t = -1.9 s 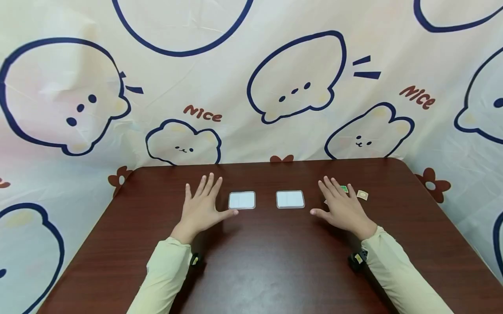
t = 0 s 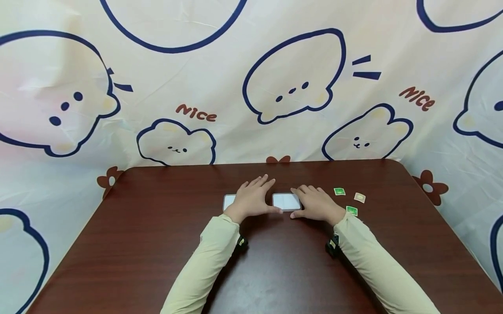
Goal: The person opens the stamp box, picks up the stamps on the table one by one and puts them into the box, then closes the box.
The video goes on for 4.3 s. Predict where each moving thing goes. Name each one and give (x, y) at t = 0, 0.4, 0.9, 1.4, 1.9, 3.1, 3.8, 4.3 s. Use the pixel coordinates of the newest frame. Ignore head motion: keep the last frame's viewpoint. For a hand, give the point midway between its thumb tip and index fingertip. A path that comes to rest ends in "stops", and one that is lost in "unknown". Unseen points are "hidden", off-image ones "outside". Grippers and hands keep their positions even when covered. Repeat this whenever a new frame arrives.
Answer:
clear plastic box lid: (286, 201) (286, 201) (286, 201) (286, 201) (286, 202) (291, 203) (293, 227) (293, 242)
right hand: (286, 202) (286, 202) (287, 202) (287, 202) (287, 203) (294, 206) (295, 228) (295, 241)

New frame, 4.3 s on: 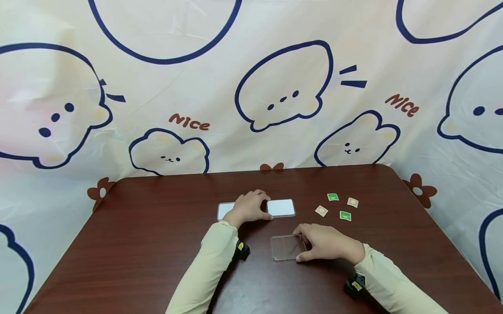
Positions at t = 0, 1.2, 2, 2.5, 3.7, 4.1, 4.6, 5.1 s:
left hand: (267, 208) (268, 207) (244, 205) (226, 208) (217, 211) stops
right hand: (290, 247) (290, 248) (272, 223) (252, 217) (235, 211) stops

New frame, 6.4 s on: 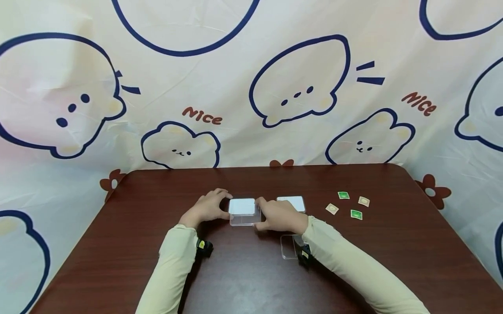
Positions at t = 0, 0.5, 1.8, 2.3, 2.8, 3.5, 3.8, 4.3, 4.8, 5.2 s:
clear plastic box lid: (245, 215) (242, 233) (242, 251) stops
left hand: (227, 207) (228, 206) (228, 207) (229, 206) (236, 201) (261, 196) (269, 197) (276, 201) stops
right hand: (250, 215) (249, 235) (248, 252) (250, 244) (269, 224) (315, 197) (322, 201) (326, 208) stops

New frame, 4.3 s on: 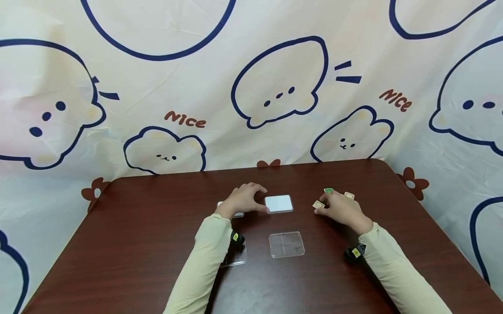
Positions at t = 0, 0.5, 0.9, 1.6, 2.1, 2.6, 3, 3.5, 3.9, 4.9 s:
yellow stamp: (318, 206) (318, 206) (316, 207) (314, 207) (309, 206) (289, 200) (278, 201) (274, 202) stops
right hand: (312, 206) (312, 207) (310, 207) (308, 207) (304, 206) (282, 201) (271, 202) (268, 202) (268, 203) (299, 190)

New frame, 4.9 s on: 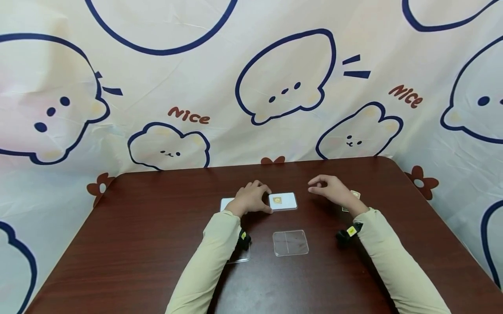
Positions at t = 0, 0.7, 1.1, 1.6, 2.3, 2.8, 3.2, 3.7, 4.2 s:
yellow stamp: (355, 194) (355, 194) (355, 194) (355, 195) (355, 194) (348, 191) (334, 188) (314, 191) (297, 197)
right hand: (304, 188) (340, 188) (347, 192) (349, 194) (347, 194) (341, 192) (328, 188) (309, 191) (290, 196)

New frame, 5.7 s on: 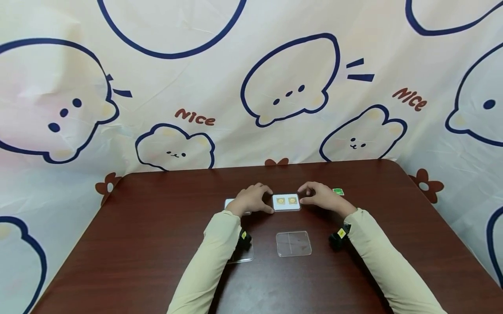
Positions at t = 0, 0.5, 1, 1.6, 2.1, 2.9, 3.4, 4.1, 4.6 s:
green stamp: (338, 192) (338, 192) (338, 192) (338, 191) (338, 192) (338, 194) (339, 194) (312, 188) (281, 192)
left hand: (268, 202) (250, 199) (234, 202) (225, 205) stops
right hand: (295, 197) (314, 191) (328, 190) (331, 192) (331, 192) (331, 194) (332, 194) (306, 190) (275, 194)

